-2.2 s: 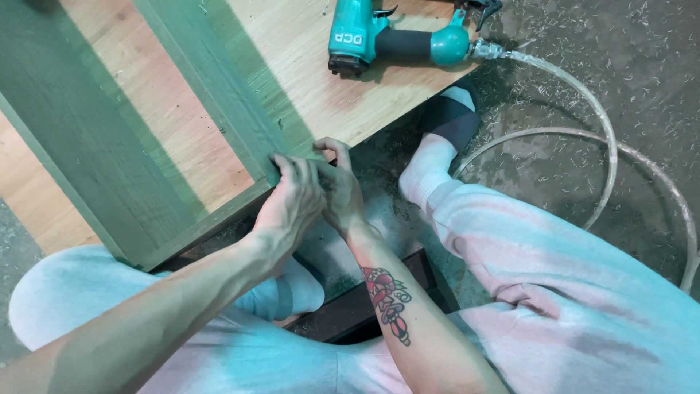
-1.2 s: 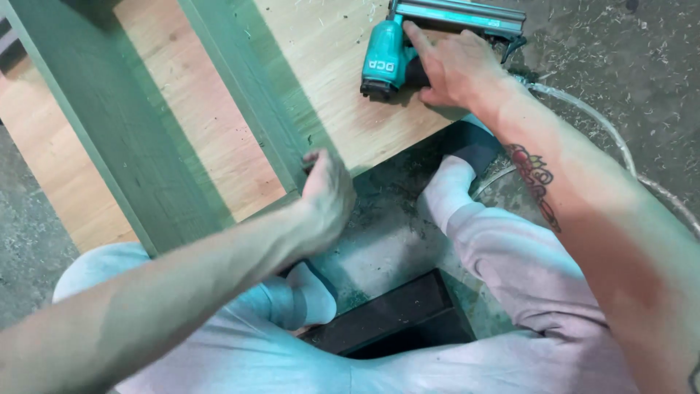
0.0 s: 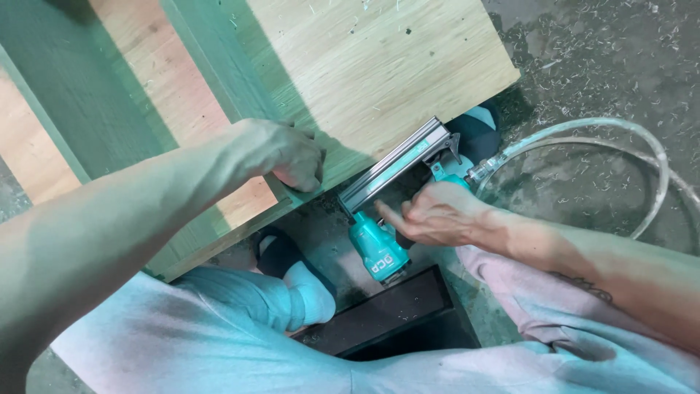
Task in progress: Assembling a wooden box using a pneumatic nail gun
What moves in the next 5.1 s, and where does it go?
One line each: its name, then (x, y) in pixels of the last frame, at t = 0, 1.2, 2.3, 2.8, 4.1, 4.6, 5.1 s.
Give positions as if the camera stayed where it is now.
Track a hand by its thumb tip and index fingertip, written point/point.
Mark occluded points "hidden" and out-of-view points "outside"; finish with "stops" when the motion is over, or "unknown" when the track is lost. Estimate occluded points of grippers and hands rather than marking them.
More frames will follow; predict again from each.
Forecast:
teal pneumatic nail gun: (396, 197) (385, 211) (385, 213) (388, 213) (390, 216) (393, 216) (395, 214)
wooden box frame: (148, 104) (155, 110) (153, 116) (158, 113) (163, 114) (164, 112) (168, 106)
left hand: (301, 177)/(297, 177) (289, 188)/(306, 187) (319, 202)/(305, 193) (318, 188)/(313, 183) (321, 179)/(324, 174) (323, 166)/(325, 154) (327, 178)/(322, 176)
right hand: (417, 208)/(395, 197) (400, 231)/(372, 216) (394, 233)/(386, 226) (399, 229)/(371, 215) (398, 233)/(383, 223) (400, 232)/(384, 222) (406, 232)/(379, 216)

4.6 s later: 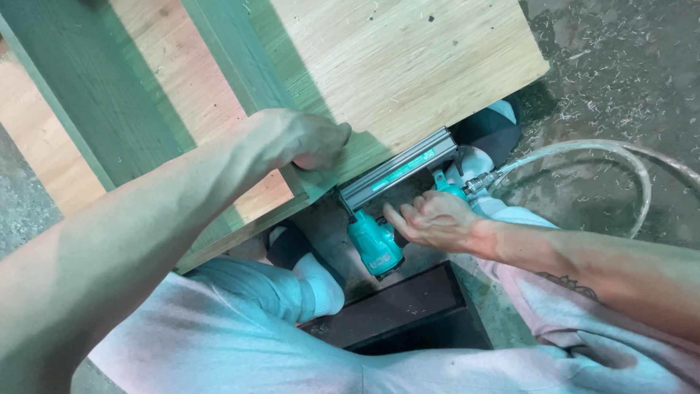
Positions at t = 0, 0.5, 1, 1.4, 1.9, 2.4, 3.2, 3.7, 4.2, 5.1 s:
teal pneumatic nail gun: (397, 200) (399, 197) (405, 192) (418, 183) (417, 176) (414, 175) stops
wooden box frame: (159, 101) (163, 94) (155, 97) (165, 77) (173, 47) (130, 105) (186, 114) (187, 120) (188, 119) (194, 122)
left hand: (323, 150)/(326, 137) (329, 163)/(325, 160) (326, 163)/(331, 167) (331, 149)/(324, 153) (352, 106)/(352, 110) (306, 149)/(272, 91) (288, 186)/(273, 181) (291, 190)/(273, 182) (293, 189)/(273, 179) (289, 188)/(272, 176)
right hand: (407, 216)/(390, 206) (413, 216)/(384, 200) (421, 213)/(394, 200) (434, 202)/(399, 184) (440, 206)/(410, 178) (422, 192)/(398, 174) (419, 191)/(389, 173) stops

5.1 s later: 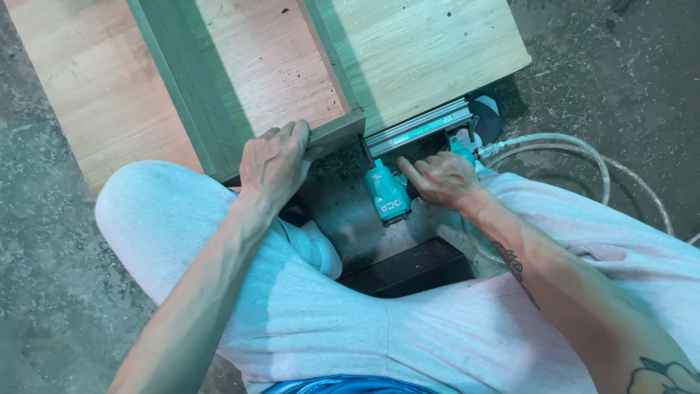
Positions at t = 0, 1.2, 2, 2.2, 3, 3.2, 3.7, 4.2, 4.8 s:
wooden box frame: (247, 71) (248, 73) (251, 78) (251, 78) (251, 81) (250, 82) (249, 85) (244, 84) (249, 87)
right hand: (421, 170)/(396, 155) (420, 169)/(403, 161) (427, 166)/(398, 150) (427, 166)/(398, 151) (428, 167)/(399, 149) (428, 166)/(398, 147) (427, 168)/(409, 156) (427, 173)/(402, 151) (433, 162)/(398, 142)

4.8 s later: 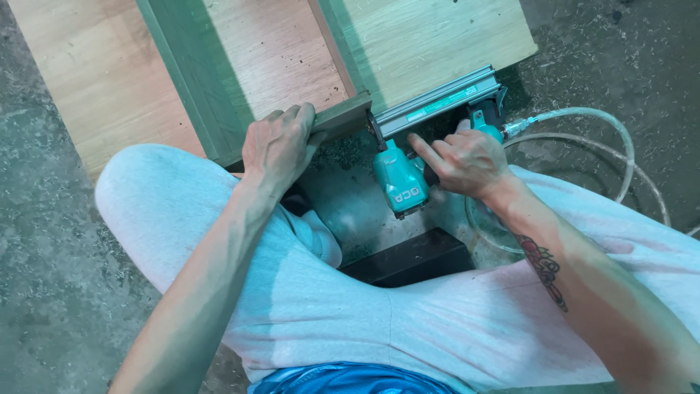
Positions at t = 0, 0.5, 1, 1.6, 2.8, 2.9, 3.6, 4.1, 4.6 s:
teal pneumatic nail gun: (424, 140) (437, 139) (469, 38) (510, 5) (508, 4) (507, 1) outside (451, 92) (367, 203)
wooden box frame: (254, 63) (257, 58) (253, 66) (303, 58) (289, 31) (290, 29) (315, 41) (301, 57) (285, 71)
left hand: (315, 138)/(306, 125) (317, 138)/(309, 122) (336, 116)/(330, 93) (348, 122)/(346, 117) (306, 185)/(272, 164) (308, 185)/(273, 165) (298, 184)/(293, 168) (284, 178)/(283, 121) (275, 161)/(275, 160)
right hand: (442, 152)/(407, 130) (450, 160)/(421, 131) (460, 68)/(459, 16) (400, 3)/outside (492, 61)/outside (494, 57)/outside (538, 5)/outside unknown

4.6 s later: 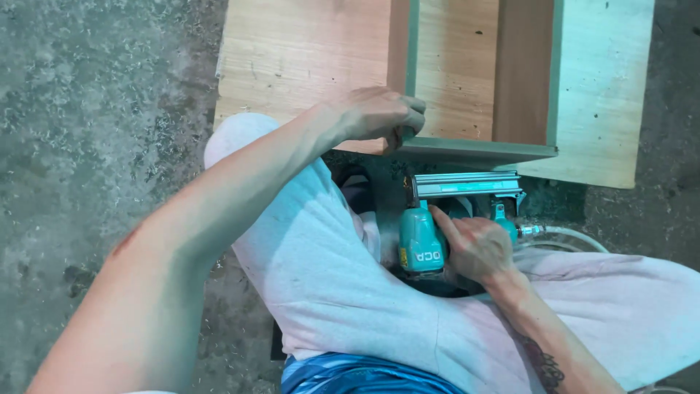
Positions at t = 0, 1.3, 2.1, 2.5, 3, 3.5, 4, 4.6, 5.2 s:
wooden box frame: (477, 74) (470, 84) stops
left hand: (396, 138)/(402, 138) (406, 149)/(415, 139) (405, 144)/(404, 136) (405, 125)/(403, 135) (408, 132)/(398, 138) stops
right hand: (449, 243)/(435, 205) (451, 234)/(435, 194) (452, 222)/(433, 190) (440, 217)/(431, 191) (437, 219)/(429, 191) (436, 212)/(429, 189) stops

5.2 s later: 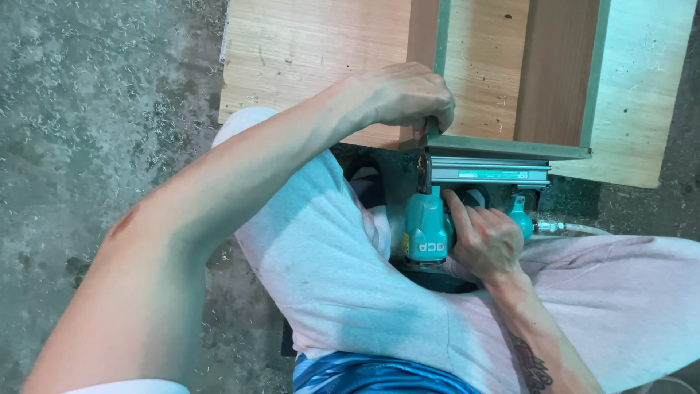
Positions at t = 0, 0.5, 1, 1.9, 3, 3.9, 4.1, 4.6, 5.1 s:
left hand: (426, 125)/(426, 136) (421, 129)/(422, 138) (418, 131)/(429, 139) (411, 129)/(418, 140) (408, 174)/(399, 119) (417, 145)/(421, 130) (409, 143)/(423, 127) (413, 130)/(414, 141) (415, 137)/(417, 147)

